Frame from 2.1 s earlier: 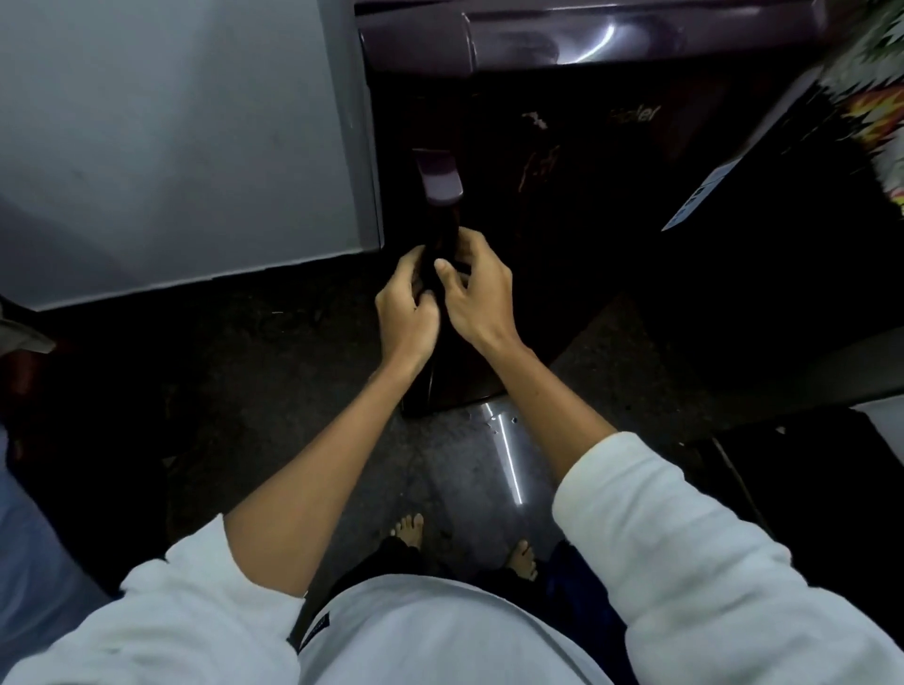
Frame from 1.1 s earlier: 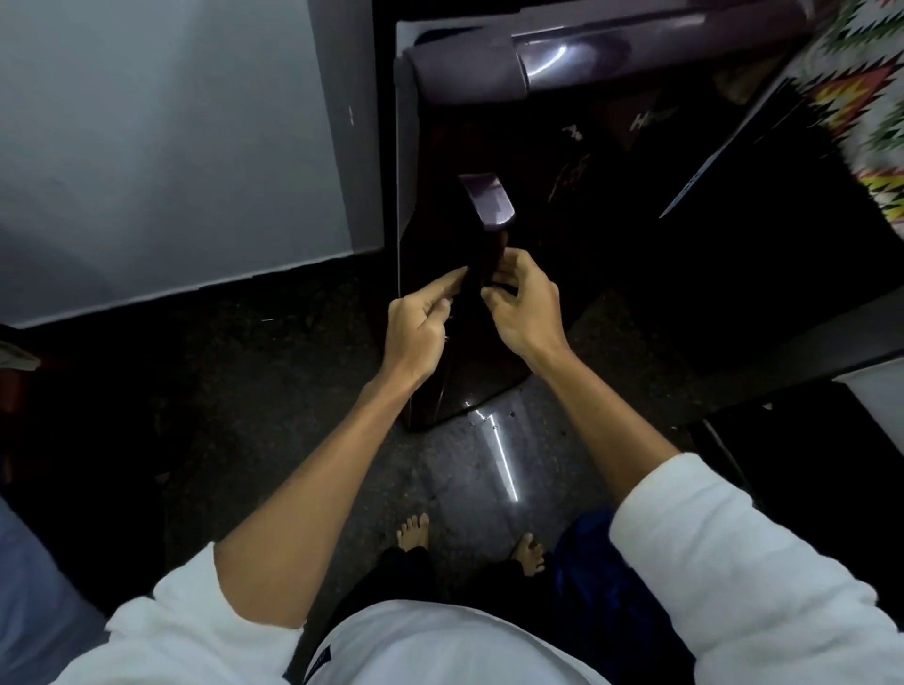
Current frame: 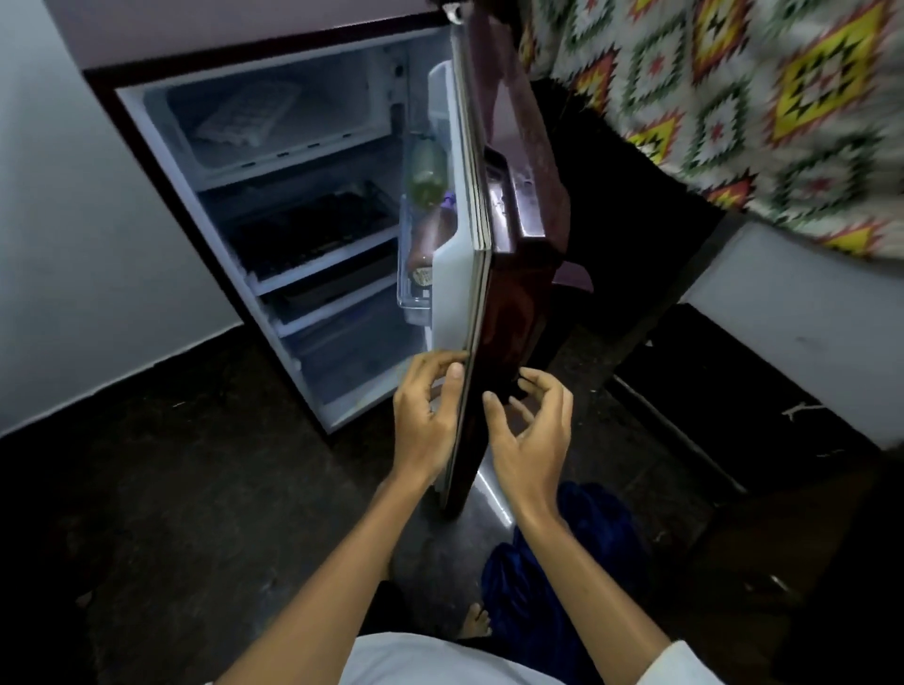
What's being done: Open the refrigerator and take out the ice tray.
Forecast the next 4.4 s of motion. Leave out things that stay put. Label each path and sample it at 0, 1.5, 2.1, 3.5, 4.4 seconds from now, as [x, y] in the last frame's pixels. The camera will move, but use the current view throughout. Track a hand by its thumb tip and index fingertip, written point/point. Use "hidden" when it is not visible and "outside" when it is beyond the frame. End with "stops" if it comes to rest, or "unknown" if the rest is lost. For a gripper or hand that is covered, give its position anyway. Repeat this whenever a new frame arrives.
maroon refrigerator door: [487, 268] [565, 235] stops
white ice cube tray: [249, 113] [249, 113] [249, 113] [249, 113] [283, 131]
left hand: [455, 363]/[468, 356] [714, 297]/[710, 278] [470, 289]/[459, 274] [281, 133]/[231, 126] [258, 158]/[227, 131]
right hand: [491, 391]/[519, 371] [689, 302]/[733, 276] [485, 305]/[502, 267] [301, 132]/[309, 96] [317, 115]/[329, 105]

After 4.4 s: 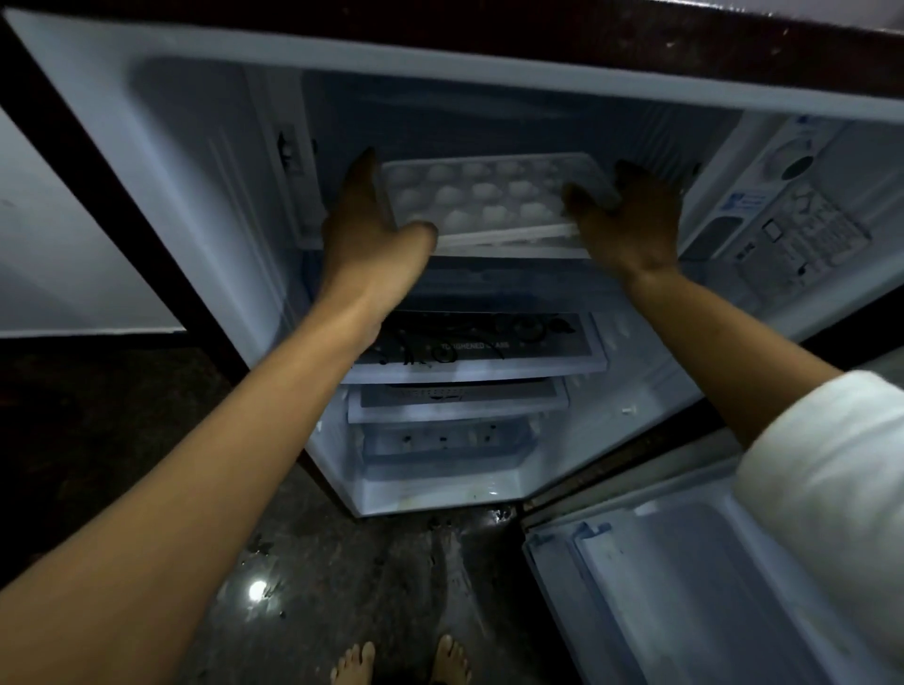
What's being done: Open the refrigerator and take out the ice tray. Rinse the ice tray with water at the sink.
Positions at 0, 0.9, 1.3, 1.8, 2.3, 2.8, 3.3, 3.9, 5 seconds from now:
white ice cube tray: [494, 198] [588, 529] outside hidden hidden hidden hidden hidden hidden
left hand: [425, 236]/[398, 162] [428, 412]/[467, 401] [637, 657]/[682, 659] outside unknown
right hand: [570, 185]/[597, 169] [733, 625]/[746, 563] outside unknown

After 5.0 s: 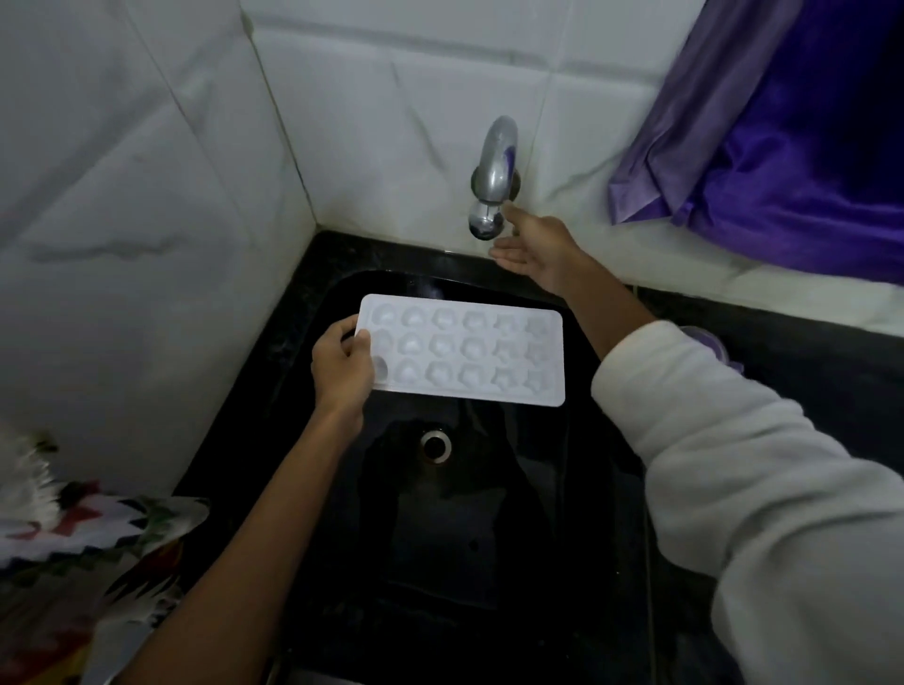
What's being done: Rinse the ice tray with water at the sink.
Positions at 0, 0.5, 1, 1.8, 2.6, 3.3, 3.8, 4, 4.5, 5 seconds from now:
white ice cube tray: [460, 349] [407, 324] [406, 326] [402, 324] [396, 336] [396, 343] [393, 325] [396, 324] [393, 319] [386, 307]
left hand: [359, 332]/[365, 318] [300, 324]/[306, 310] [297, 324]/[303, 309] [303, 334]/[307, 323] [296, 353]/[305, 341] [288, 354]/[291, 339] [294, 343]/[301, 332] [294, 339]/[299, 326] [291, 337]/[295, 324] [289, 331]/[294, 319]
right hand: [498, 207]/[496, 229] [476, 209]/[483, 219] [472, 202]/[488, 216] [481, 300]/[483, 283] [473, 301]/[463, 287] [475, 313]/[463, 297] [474, 313]/[467, 300] [479, 311]/[467, 304] [480, 297]/[467, 296] [488, 301]/[471, 303]

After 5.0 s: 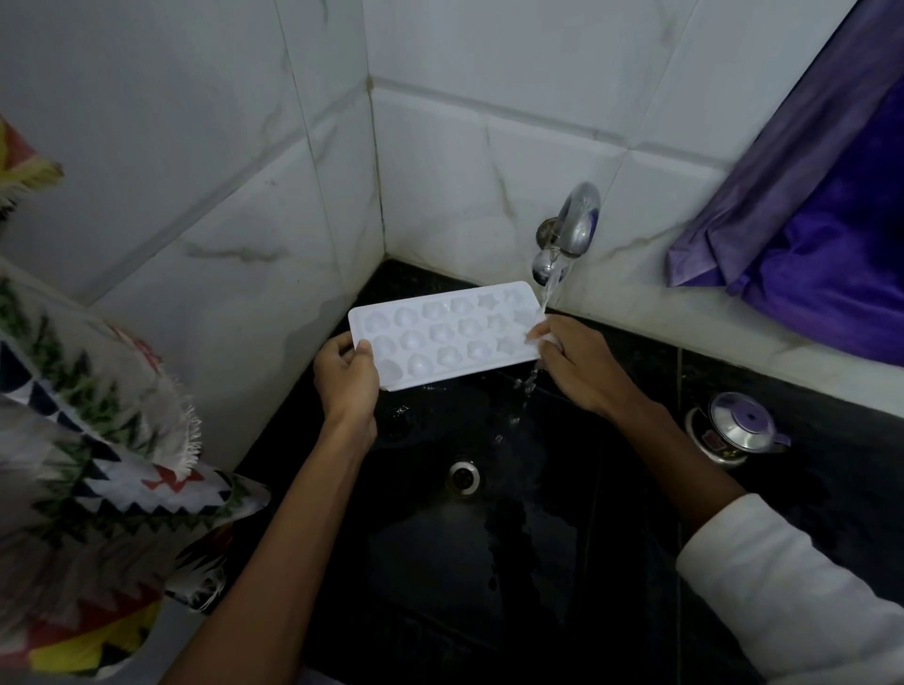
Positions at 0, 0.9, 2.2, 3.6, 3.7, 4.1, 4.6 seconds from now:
white ice cube tray: [452, 335] [449, 342] [486, 414] [473, 374] [475, 372] [478, 373] [477, 349]
left hand: [363, 345]/[369, 334] [359, 353]/[364, 342] [390, 412]/[391, 399] [386, 368]/[392, 355] [387, 365]/[392, 354] [391, 364]/[397, 353] [391, 354]/[397, 346]
right hand: [547, 342]/[530, 341] [541, 352]/[526, 350] [571, 435]/[574, 431] [521, 359]/[509, 343] [524, 355]/[511, 341] [528, 352]/[517, 344] [552, 345]/[536, 343]

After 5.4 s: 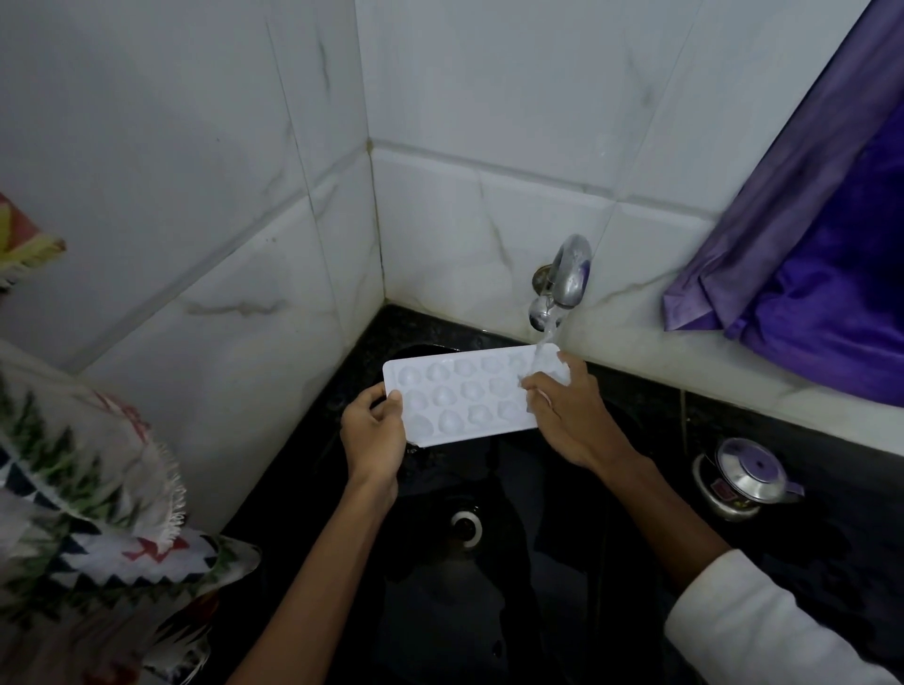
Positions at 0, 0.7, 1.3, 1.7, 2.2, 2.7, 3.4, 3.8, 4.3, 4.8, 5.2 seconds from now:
white ice cube tray: [479, 394] [475, 383] [472, 391] [471, 406] [476, 442] [504, 423] [504, 443] [507, 445] [511, 407] stops
left hand: [393, 394]/[397, 384] [388, 391]/[393, 382] [384, 393]/[387, 384] [376, 412]/[382, 402] [383, 432]/[388, 420] [390, 431]/[395, 414] [390, 451]/[399, 435] [413, 430]/[424, 416] [427, 393]/[443, 395] stops
right hand: [536, 392]/[520, 389] [540, 396]/[519, 397] [525, 405]/[516, 408] [557, 401]/[569, 387] [561, 447]/[560, 449] [598, 445]/[605, 444] [596, 458]/[597, 453] [597, 453]/[595, 448] [553, 399]/[546, 386] [544, 392]/[525, 388] [541, 391]/[520, 386]

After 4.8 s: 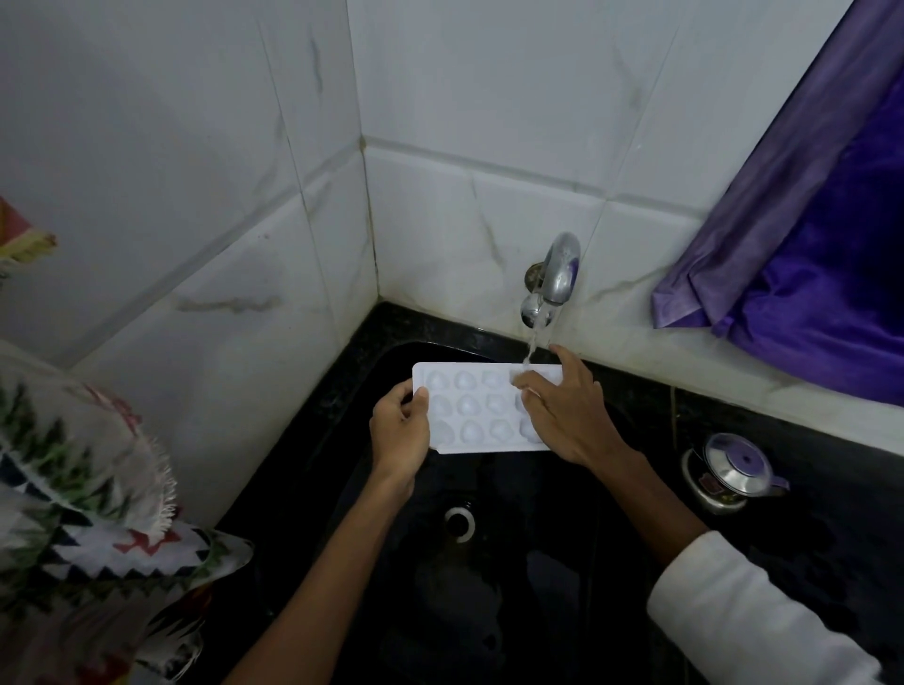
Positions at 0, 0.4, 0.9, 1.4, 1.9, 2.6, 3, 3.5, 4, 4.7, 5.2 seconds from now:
white ice cube tray: [503, 407] [500, 408] [493, 390] [502, 381] [499, 374] [497, 372] [488, 372] [481, 388] [470, 437] [498, 428] [512, 441]
left hand: [419, 389]/[436, 388] [415, 391]/[433, 391] [412, 380]/[429, 378] [418, 372]/[432, 367] [412, 363]/[424, 356] [410, 364]/[421, 358] [403, 369]/[413, 365] [397, 380]/[416, 380] [382, 422]/[396, 419] [394, 423]/[402, 408] [391, 441]/[401, 421]
right hand: [535, 389]/[517, 385] [532, 387]/[511, 383] [541, 380]/[524, 384] [539, 380]/[522, 381] [536, 375]/[517, 372] [536, 389]/[521, 389] [526, 389]/[512, 388] [550, 390]/[539, 374] [556, 450]/[548, 438] [590, 456]/[588, 445] [615, 461]/[612, 440]

